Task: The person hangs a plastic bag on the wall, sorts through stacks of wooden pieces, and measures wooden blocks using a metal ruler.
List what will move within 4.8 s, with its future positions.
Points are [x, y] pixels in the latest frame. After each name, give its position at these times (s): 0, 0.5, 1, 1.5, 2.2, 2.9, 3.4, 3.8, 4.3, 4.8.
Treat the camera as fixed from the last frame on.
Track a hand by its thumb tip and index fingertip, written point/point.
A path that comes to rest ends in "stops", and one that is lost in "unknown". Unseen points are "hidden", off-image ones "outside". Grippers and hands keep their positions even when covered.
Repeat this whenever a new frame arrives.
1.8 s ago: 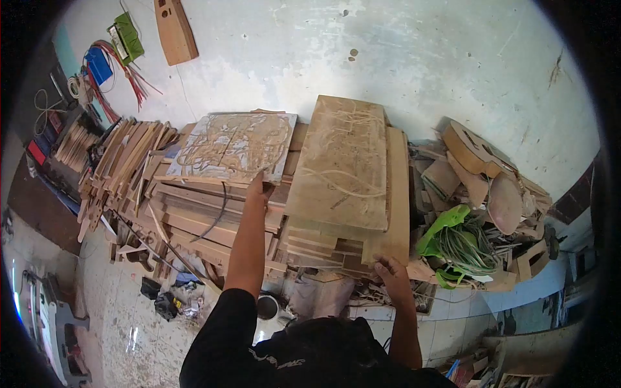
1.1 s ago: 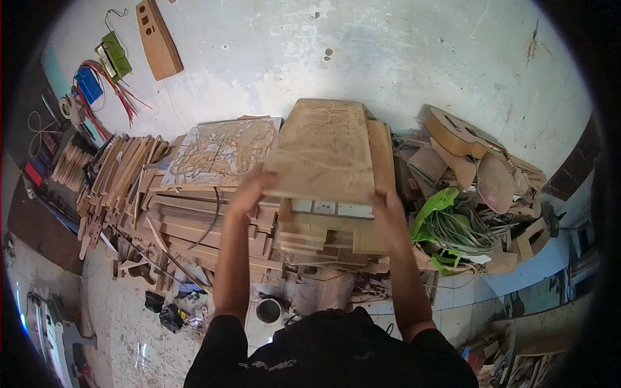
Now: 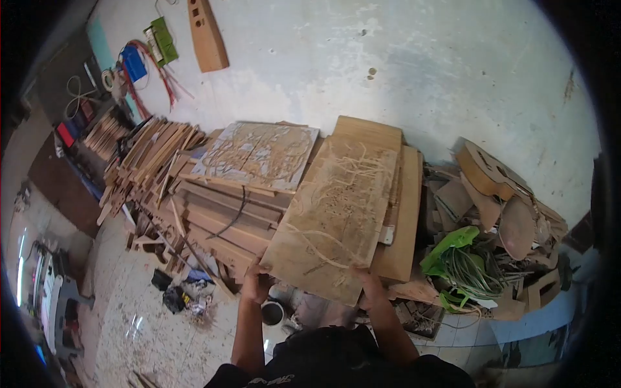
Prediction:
carved brown wooden board: [333, 213] [242, 211] [189, 283] [222, 264] [202, 239] [147, 243] [134, 192] [152, 163] [168, 153] [171, 153]
left hand: [266, 269]/[266, 249] [294, 264]/[309, 263] [268, 286]/[286, 279] [253, 313]/[261, 314] [220, 305]/[233, 305] [148, 296]/[157, 284] [123, 237]/[129, 228] [145, 188]/[150, 183] [157, 175]/[164, 175] [152, 191]/[155, 194]
right hand: [353, 268]/[349, 260] [303, 318]/[299, 283] [281, 353]/[250, 336] [300, 322]/[275, 291] [216, 290]/[214, 254] [176, 281]/[178, 266] [211, 278]/[219, 276] [230, 298]/[237, 297] [249, 359]/[250, 358] [260, 344]/[263, 345]

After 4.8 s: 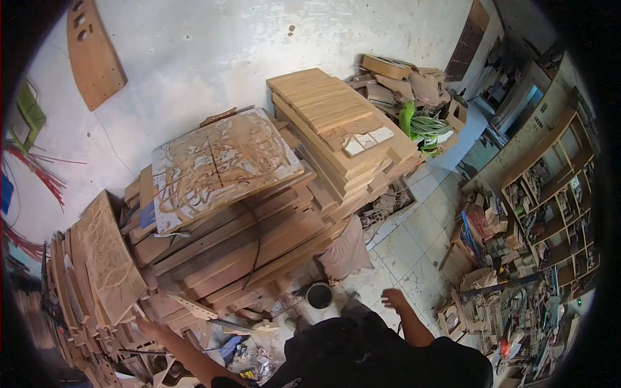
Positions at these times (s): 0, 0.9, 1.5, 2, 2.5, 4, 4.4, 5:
striped wooden board: [318, 100] [328, 96] [349, 108] [372, 154] [377, 156] [256, 152] [251, 152] [253, 145]
left hand: [137, 315]/[139, 317] [320, 118]/[310, 125] [341, 141]/[327, 147] [350, 186]/[334, 199] [345, 194]/[339, 202] [254, 185]/[241, 183] [247, 176]/[237, 184] [250, 177]/[223, 199]
right hand: [384, 292]/[382, 292] [367, 110]/[368, 111] [382, 121]/[386, 121] [407, 175]/[403, 171] [415, 177]/[406, 173] [407, 201]/[399, 210] [405, 189]/[402, 193] [410, 205]/[406, 209]

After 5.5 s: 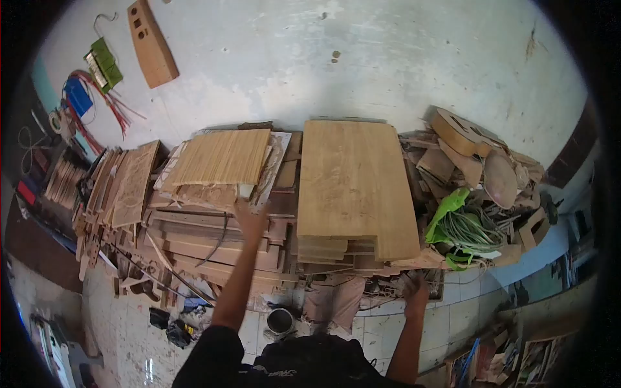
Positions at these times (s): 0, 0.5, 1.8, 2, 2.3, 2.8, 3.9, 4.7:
thick notched wooden slab: [353, 183] [356, 188] [391, 130] [392, 124] [388, 119] [385, 117] [408, 262] [390, 260]
left hand: [268, 203]/[241, 195] [310, 229]/[306, 224] [303, 67]/[288, 67] [319, 54]/[297, 64] [319, 47]/[295, 59] [322, 67]/[310, 73] [341, 314]/[328, 299] [346, 338]/[335, 324]
right hand: [423, 277]/[417, 275] [409, 247]/[406, 244] [513, 98]/[494, 94] [506, 80]/[486, 82] [501, 72]/[481, 76] [489, 63]/[470, 63] [473, 280]/[461, 270] [451, 283]/[443, 276]

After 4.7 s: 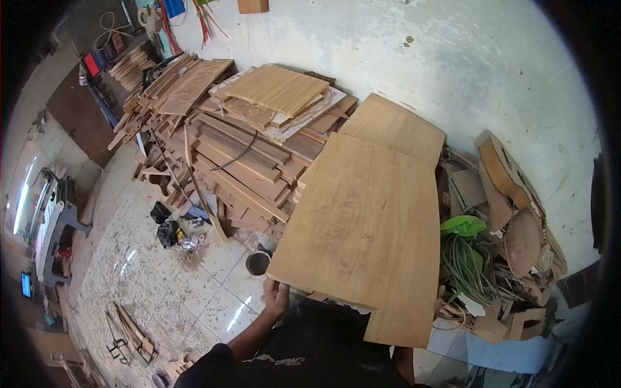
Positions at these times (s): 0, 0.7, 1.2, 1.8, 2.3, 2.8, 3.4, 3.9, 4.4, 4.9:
thick notched wooden slab: [367, 228] [368, 174] [360, 173] stops
left hand: [284, 281]/[285, 263] [302, 218]/[293, 210] [201, 342]/[200, 346] [114, 279]/[116, 282] [112, 306]/[116, 309] [60, 241]/[61, 244] [68, 249]/[71, 253] [49, 220]/[53, 222] [51, 216]/[54, 216] unknown
right hand: [420, 304]/[417, 294] [380, 276]/[388, 270] [234, 265]/[241, 262] [185, 247]/[190, 248] [92, 231]/[94, 231] [110, 225]/[113, 226] [60, 199]/[62, 199] [72, 216]/[74, 217] [69, 217]/[73, 219] unknown

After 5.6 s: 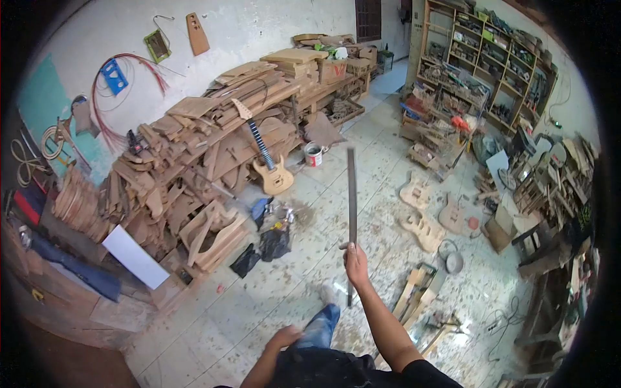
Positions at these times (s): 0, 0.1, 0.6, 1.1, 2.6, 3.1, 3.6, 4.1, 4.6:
thick notched wooden slab: [294, 56] [294, 56] [294, 56] [294, 56] [294, 56] [296, 57] [289, 43] [292, 35] [299, 33]
metal ruler: [352, 223] [356, 217] [382, 160] [393, 132] [352, 84] [338, 54] [317, 39] [311, 27] [311, 30]
left hand: [302, 335]/[300, 334] [283, 322]/[283, 324] [294, 239]/[294, 241] [320, 176]/[320, 182] [300, 73]/[302, 76] [298, 57]/[297, 61] [289, 35]/[286, 37] [301, 29]/[295, 28] [307, 28]/[300, 25]
right hand: [351, 247]/[343, 251] [363, 243]/[363, 245] [405, 254]/[402, 262] [392, 141]/[393, 143] [352, 85]/[354, 89] [342, 55]/[342, 59] [328, 40]/[326, 39] [326, 22]/[318, 20] [327, 26]/[319, 24]

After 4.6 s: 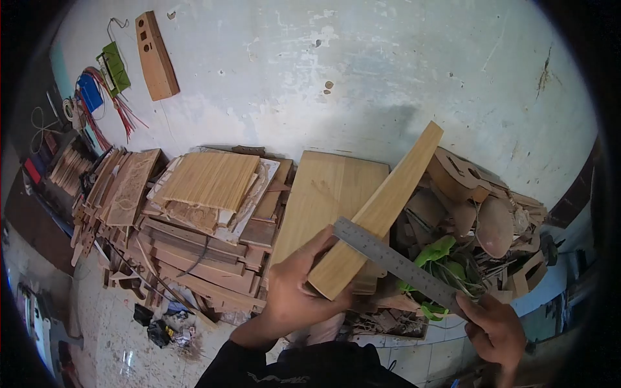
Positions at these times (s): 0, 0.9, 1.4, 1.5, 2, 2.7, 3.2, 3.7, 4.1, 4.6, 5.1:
thick notched wooden slab: [378, 209] [367, 198] [365, 197] [365, 197] [342, 200] [328, 246] [329, 281] [350, 231] [382, 247] [390, 246] [411, 259]
metal ruler: [403, 269] [384, 278] [379, 282] [379, 281] [412, 258] [379, 256] [425, 265] [452, 284] [461, 274] [491, 288] [451, 286]
left hand: [347, 283]/[336, 229] [330, 268]/[329, 215] [324, 269]/[326, 214] [324, 269]/[325, 215] [300, 266]/[280, 244] [276, 305]/[258, 288] [284, 337]/[287, 325] [336, 315]/[304, 313] [474, 301]/[493, 264] [481, 267]/[502, 219] [474, 280]/[498, 248]
right hand: [471, 331]/[462, 294] [454, 342]/[446, 302] [453, 347]/[443, 306] [451, 345]/[443, 304] [411, 323]/[417, 314] [381, 301]/[379, 302] [409, 294]/[407, 296] [475, 246]/[455, 251] [480, 230]/[468, 228] [484, 335]/[490, 312] [448, 345]/[460, 326]

